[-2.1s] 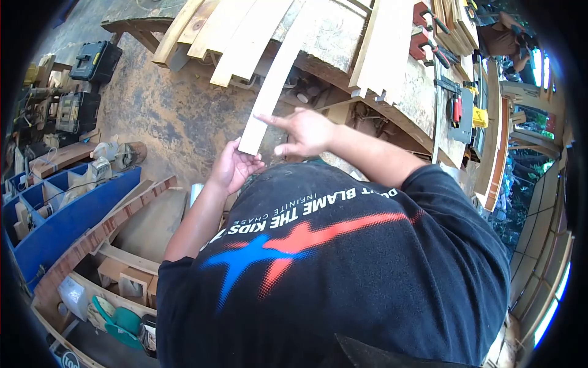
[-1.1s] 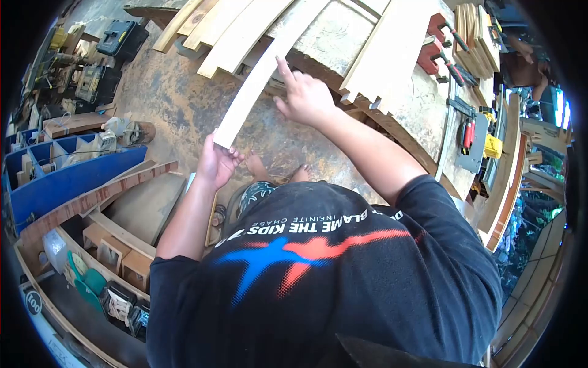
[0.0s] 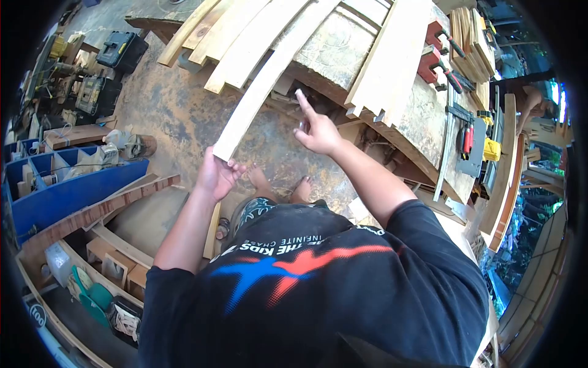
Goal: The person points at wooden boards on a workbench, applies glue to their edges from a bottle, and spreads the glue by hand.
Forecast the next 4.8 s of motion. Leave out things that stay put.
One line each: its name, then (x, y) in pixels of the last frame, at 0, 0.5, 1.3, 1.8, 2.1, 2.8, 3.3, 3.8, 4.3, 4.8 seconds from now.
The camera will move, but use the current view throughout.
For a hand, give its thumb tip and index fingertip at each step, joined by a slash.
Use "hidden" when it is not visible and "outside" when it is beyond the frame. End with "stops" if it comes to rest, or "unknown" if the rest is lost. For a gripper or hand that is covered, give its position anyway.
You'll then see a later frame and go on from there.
long pale wooden strip: (278, 61) (285, 58) (308, 46) (336, 34) (371, 27) (397, 25) (396, 30) (400, 26) (394, 24) (386, 19)
left hand: (215, 146)/(233, 146) (223, 148)/(240, 149) (230, 146)/(252, 153) (273, 115)/(290, 120) (310, 81)/(323, 84) (354, 82)/(354, 67) (356, 84)/(356, 70) (346, 83)/(346, 72) (381, 10)/(376, 6) (390, 10)/(392, 6)
right hand: (297, 133)/(297, 92) (280, 136)/(266, 102) (319, 163)/(303, 130) (354, 196)/(364, 166) (362, 196)/(376, 168) (364, 199)/(379, 175) (361, 190)/(371, 168) (377, 180)/(382, 168) (447, 54)/(447, 47) (422, 23)/(442, 32)

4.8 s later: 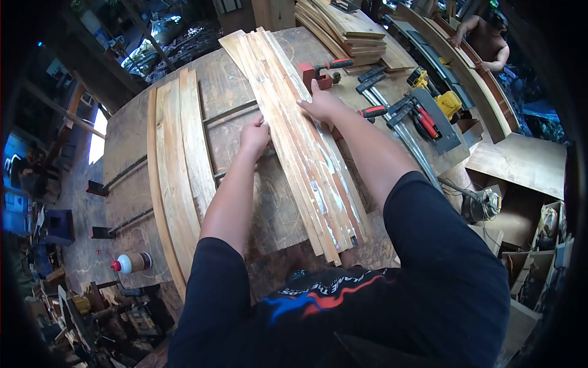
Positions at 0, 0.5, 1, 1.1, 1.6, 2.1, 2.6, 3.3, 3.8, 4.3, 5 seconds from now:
long pale wooden strip: (275, 136) (272, 128) (270, 131) (270, 129) (281, 154) stops
left hand: (268, 124)/(265, 113) (266, 123)/(266, 114) (258, 67)/(250, 71) (256, 66)/(249, 70) (272, 133)/(266, 133) (272, 166)/(271, 168) (257, 181)/(273, 169) (265, 255)/(266, 242) (328, 264)/(316, 256) (275, 283)/(268, 273) (204, 310)/(204, 304)
right hand: (298, 104)/(317, 80) (304, 109)/(314, 82) (303, 107)/(313, 83) (303, 107)/(313, 83) (305, 101)/(316, 86) (338, 130)/(343, 113) (361, 153)/(348, 148) (428, 194)/(420, 185) (525, 195)/(524, 179) (412, 270)/(414, 258) (348, 323)/(350, 305)

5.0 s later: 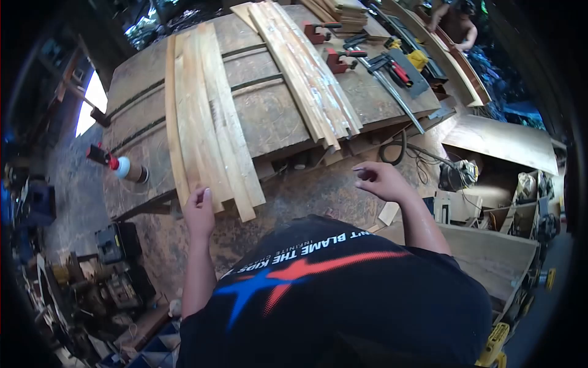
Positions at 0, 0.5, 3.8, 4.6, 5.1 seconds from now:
glue bottle with red cap: (130, 170) (129, 171) hidden hidden (215, 25)
left hand: (207, 192)/(206, 190) (132, 168)/(108, 180) (157, 163)/(147, 160) stops
right hand: (359, 186)/(357, 171) (345, 195)/(344, 176) (191, 9)/(192, 3) (194, 9)/(194, 4) (198, 9)/(197, 4)

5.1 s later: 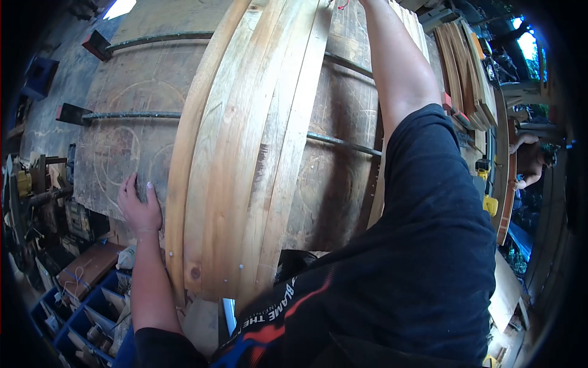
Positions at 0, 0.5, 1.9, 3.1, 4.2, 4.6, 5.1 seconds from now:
glue bottle with red cap: (347, 2) (339, 9) (340, 55) (326, 166) (294, 295) (293, 326) (289, 358)
left hand: (148, 186)/(134, 174) (149, 186)/(134, 175) (146, 189)/(133, 180) (146, 187)/(131, 177) (285, 259)/(303, 256) (277, 298)/(283, 281) (272, 331)/(278, 322)
right hand: outside outside (362, 26)/(370, 12) (345, 149)/(363, 127) (296, 321)/(298, 321) (280, 337)/(282, 328) (275, 353)/(280, 344)

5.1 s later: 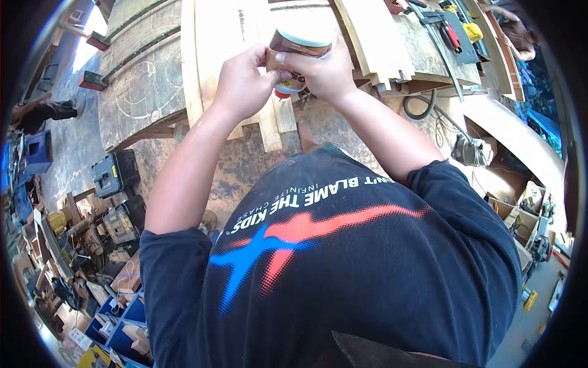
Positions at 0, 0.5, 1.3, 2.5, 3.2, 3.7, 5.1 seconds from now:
glue bottle with red cap: (296, 51) (297, 39) (322, 26) (119, 104) (104, 112) (113, 105) (113, 105)
left hand: (282, 72)/(282, 58) (277, 56)/(278, 40) (246, 88)/(238, 78) (117, 104)/(100, 103) (117, 99)/(101, 117) (148, 149)/(140, 150) (278, 121)/(281, 119)
right hand: (281, 55)/(281, 44) (282, 48)/(284, 34) (310, 28)/(328, 16) (313, 87)/(297, 63) (429, 137)/(435, 113) (415, 108)/(417, 99) (473, 115)/(468, 116)

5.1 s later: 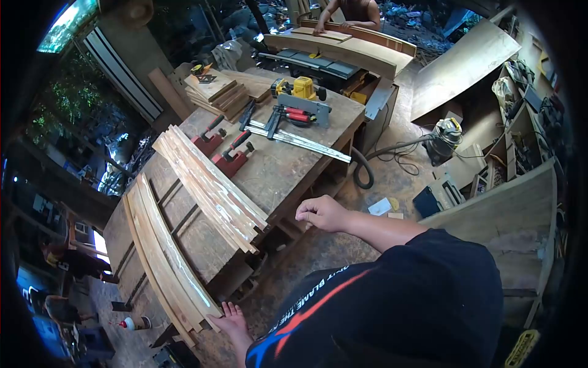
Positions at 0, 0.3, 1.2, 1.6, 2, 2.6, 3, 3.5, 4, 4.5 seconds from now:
left hand: (205, 316)/(218, 308) (222, 300)/(240, 293) (176, 231)/(193, 208) (166, 230)/(177, 207) (160, 224)/(171, 206) (203, 231)/(216, 214) (197, 265)/(198, 246) (198, 279)/(200, 264) (190, 271)/(200, 256) (183, 283)/(196, 268)
right hand: (299, 217)/(300, 219) (301, 222)/(296, 213) (228, 274)/(214, 238) (198, 264)/(189, 212) (204, 276)/(192, 219) (201, 219)/(204, 205) (199, 212)/(189, 232) (195, 276)/(194, 278) (188, 275)/(195, 258) (184, 306)/(192, 287)

